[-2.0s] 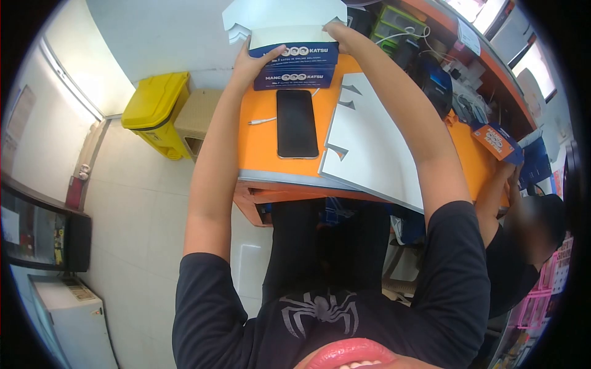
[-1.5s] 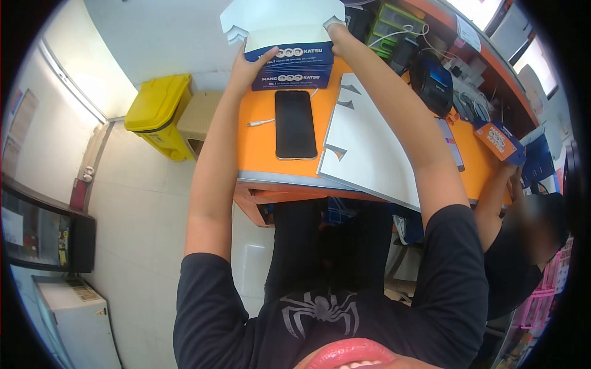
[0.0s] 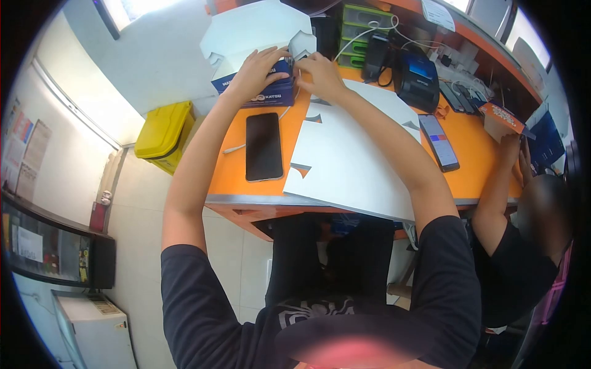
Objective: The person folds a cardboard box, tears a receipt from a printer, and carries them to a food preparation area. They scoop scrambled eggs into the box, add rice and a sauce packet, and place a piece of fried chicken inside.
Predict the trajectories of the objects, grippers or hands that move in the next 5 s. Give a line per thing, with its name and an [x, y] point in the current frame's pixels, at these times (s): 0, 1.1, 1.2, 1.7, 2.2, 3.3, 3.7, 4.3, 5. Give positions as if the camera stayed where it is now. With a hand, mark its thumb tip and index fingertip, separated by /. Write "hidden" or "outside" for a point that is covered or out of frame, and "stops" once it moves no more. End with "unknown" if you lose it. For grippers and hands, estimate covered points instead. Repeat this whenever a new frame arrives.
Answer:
blue and white cardboard takeaway box: [254, 55] [268, 52] [273, 51] [278, 52] [266, 54] [264, 55] [262, 53] [259, 58] [251, 65]
left hand: [286, 74]/[288, 55] [282, 71]/[287, 56] [282, 71]/[288, 57] [285, 73]/[290, 60] [285, 75]/[288, 64] [284, 74]/[289, 55] [285, 74]/[286, 65] [290, 77]/[293, 56] [216, 73]/[217, 65]
right hand: [299, 81]/[298, 71] [288, 89]/[297, 76] [289, 86]/[297, 76] [291, 82]/[296, 77] [291, 88]/[295, 78] [290, 86]/[295, 79] [289, 87]/[294, 79] [295, 64]/[298, 63] [279, 49]/[288, 45]

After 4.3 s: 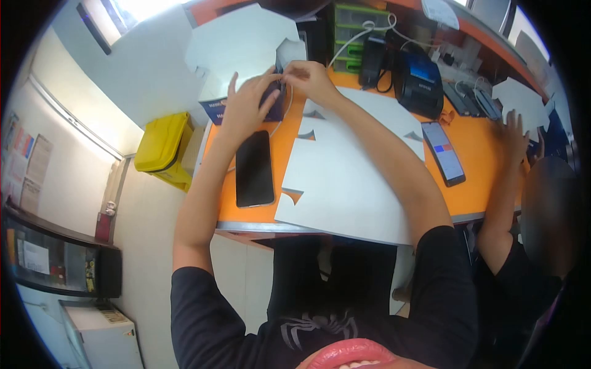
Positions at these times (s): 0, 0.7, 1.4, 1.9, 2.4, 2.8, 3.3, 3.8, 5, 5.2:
blue and white cardboard takeaway box: [242, 74] [239, 79] [240, 78] [238, 77] [243, 77] [245, 79] [243, 80] [243, 83] [241, 86] [242, 88]
left hand: [277, 93]/[278, 70] [202, 90]/[204, 81] [204, 87]/[209, 81] [198, 82]/[209, 78] [213, 75]/[210, 74] [210, 79]/[208, 79] [204, 79]/[204, 76] [208, 79]/[208, 78] [214, 91]/[207, 86] [212, 93]/[205, 84]
right hand: [283, 77]/[286, 76] [267, 60]/[277, 54] [274, 60]/[277, 61] [271, 57]/[276, 58] [273, 66]/[277, 64] [273, 72]/[277, 70] [273, 68]/[276, 65] [271, 72]/[273, 69] [275, 76]/[276, 76] [279, 67]/[277, 68]

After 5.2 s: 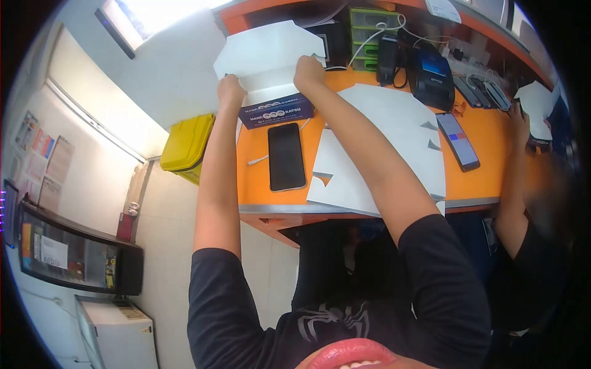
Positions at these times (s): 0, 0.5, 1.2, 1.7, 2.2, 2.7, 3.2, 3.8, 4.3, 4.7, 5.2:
blue and white cardboard takeaway box: [271, 86] [271, 78] [261, 49] [264, 72] [279, 90] [264, 68] [270, 66] [268, 75] [269, 73] [272, 74] [273, 79]
left hand: [243, 91]/[236, 83] [245, 79]/[236, 77] [204, 57]/[230, 57] [180, 114]/[213, 79] [191, 138]/[215, 84] [190, 92]/[219, 63] [229, 84]/[238, 71] [223, 89]/[242, 83] [252, 94]/[251, 84] [254, 94]/[244, 83] [256, 95]/[243, 84]
right hand: [304, 67]/[302, 68] [307, 56]/[307, 60] [298, 35]/[300, 42] [311, 35]/[306, 38] [332, 57]/[327, 54] [314, 33]/[322, 29] [295, 40]/[305, 35] [290, 56]/[310, 64] [289, 60]/[299, 65] [292, 56]/[296, 63] [298, 64]/[301, 64]

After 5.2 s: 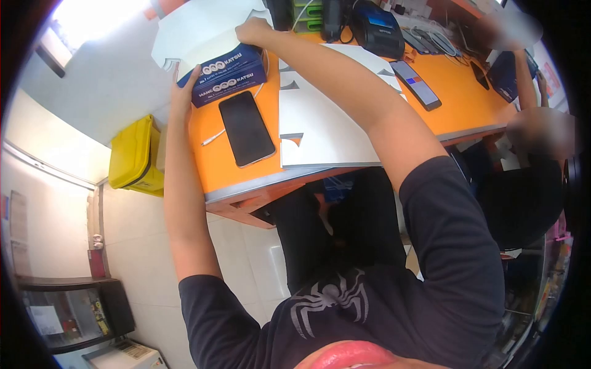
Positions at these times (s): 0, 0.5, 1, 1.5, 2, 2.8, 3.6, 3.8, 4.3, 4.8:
blue and white cardboard takeaway box: [215, 51] [217, 47] [225, 38] [243, 27] [249, 28] [233, 34] [212, 54] [208, 56] [214, 57] [220, 52]
left hand: [200, 69]/[183, 63] [252, 54]/[230, 22] [260, 48]/[258, 18] [265, 44]/[265, 32] [269, 46]/[269, 34] [267, 47]/[260, 32] [183, 77]/[174, 74] [183, 75]/[171, 72] [188, 79]/[175, 76] [174, 72]/[170, 74]
right hand: [241, 32]/[243, 32] [242, 31]/[244, 33] [258, 42]/[261, 42] [267, 60]/[270, 51] [263, 61]/[266, 53] [257, 28]/[262, 31] [244, 41]/[245, 42] [244, 45]/[245, 45] [250, 48]/[249, 46] [329, 107]/[322, 82]

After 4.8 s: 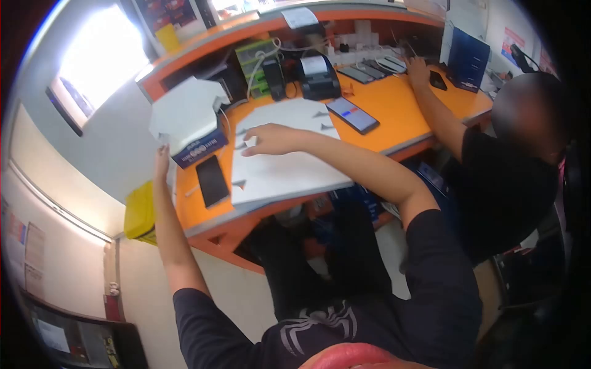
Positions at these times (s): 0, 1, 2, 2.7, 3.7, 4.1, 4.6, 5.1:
long white printed receipt: [314, 65] [314, 65] [314, 65] [312, 52] [315, 36] [306, 12] outside [308, 4]
left hand: [166, 143]/[165, 144] [187, 172]/[170, 157] [183, 143]/[171, 134] [178, 218]/[182, 229] [177, 218]/[175, 232] [177, 218]/[173, 237] [232, 91]/[228, 87] [314, 88]/[305, 77]
right hand: [246, 156]/[247, 139] [326, 144]/[323, 142] [317, 53]/[326, 55] [311, 42]/[312, 42] [318, 37]/[319, 35] [315, 4]/[312, 1] outside outside

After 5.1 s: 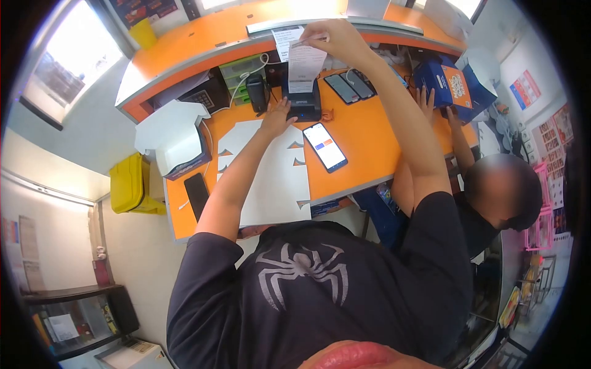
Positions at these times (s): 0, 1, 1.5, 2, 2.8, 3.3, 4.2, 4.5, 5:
long white printed receipt: [304, 66] [292, 87] [285, 97] [290, 127] [333, 189] [288, 168] [326, 189] [327, 183] [324, 177]
left hand: [295, 119]/[288, 102] [290, 124]/[288, 103] [290, 124]/[288, 103] [288, 123]/[288, 103] [316, 155]/[327, 166] [273, 113]/[275, 110] [320, 148]/[322, 140] [326, 203]/[333, 190] [326, 198]/[334, 188]
right hand: [305, 43]/[307, 38] [319, 74]/[314, 70] [319, 83]/[314, 76] [328, 167]/[324, 166] [334, 174]/[336, 164] [289, 217]/[293, 207] [335, 242]/[337, 245] [340, 237]/[339, 239] [334, 219]/[331, 221]

